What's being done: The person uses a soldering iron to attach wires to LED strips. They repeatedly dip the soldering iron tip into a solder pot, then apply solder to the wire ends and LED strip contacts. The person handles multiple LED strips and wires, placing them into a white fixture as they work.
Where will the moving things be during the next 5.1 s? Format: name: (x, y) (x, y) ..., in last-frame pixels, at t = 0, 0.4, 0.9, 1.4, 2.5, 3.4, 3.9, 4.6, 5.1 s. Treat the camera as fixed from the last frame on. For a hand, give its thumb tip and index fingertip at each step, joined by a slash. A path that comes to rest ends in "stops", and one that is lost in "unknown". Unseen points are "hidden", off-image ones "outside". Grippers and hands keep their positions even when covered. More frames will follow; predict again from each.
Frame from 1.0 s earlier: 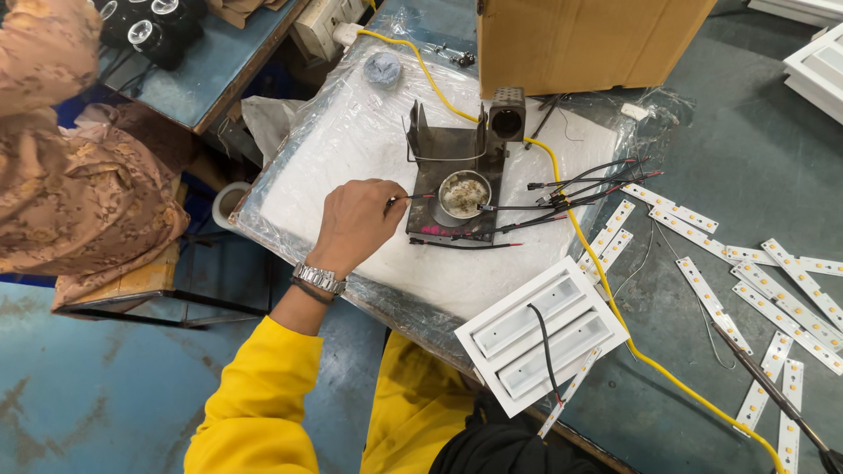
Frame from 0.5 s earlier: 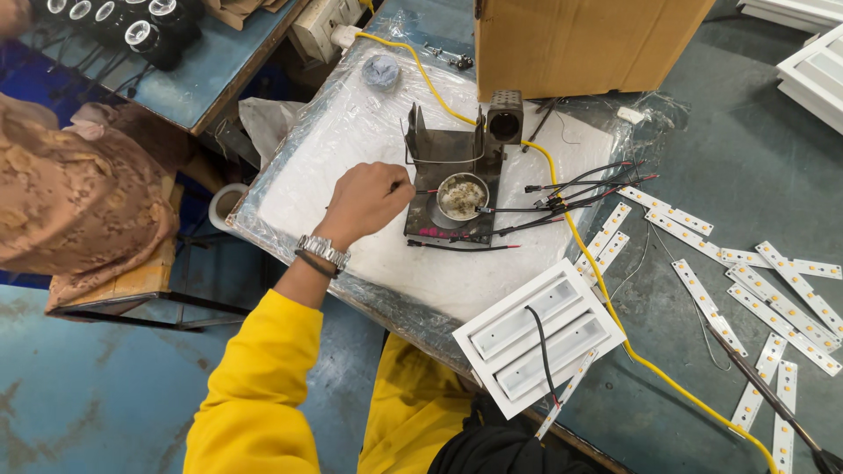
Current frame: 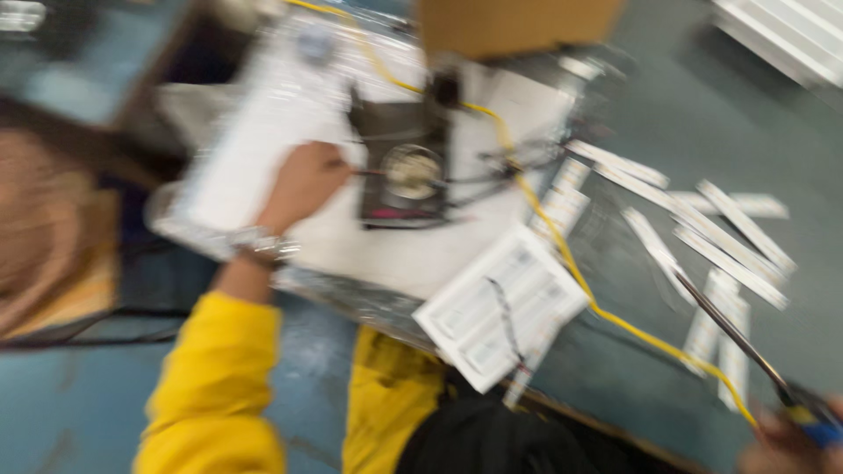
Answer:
short black wire with red tips: (364, 172) (328, 218) (353, 272) (360, 275) (491, 336) (587, 356) (633, 363) (633, 357) (631, 354)
yellow and blue soldering iron: (790, 398) outside (731, 441) (730, 441) (736, 430) (816, 431) (803, 433) (796, 429) (792, 428)
left hand: (347, 170)/(333, 177) (314, 224)/(315, 235) (339, 276)/(342, 279) (347, 278)/(350, 279) (471, 347)/(472, 335) (558, 370)/(560, 361) (608, 375)/(608, 370) (611, 372)/(610, 366) (610, 368)/(608, 365)
right hand: outside/(830, 426) outside/(797, 473) (732, 452)/(727, 416) (729, 450)/(722, 413) (755, 439)/(735, 406) outside/(838, 428) outside/(815, 429) outside/(810, 423) outside/(807, 423)

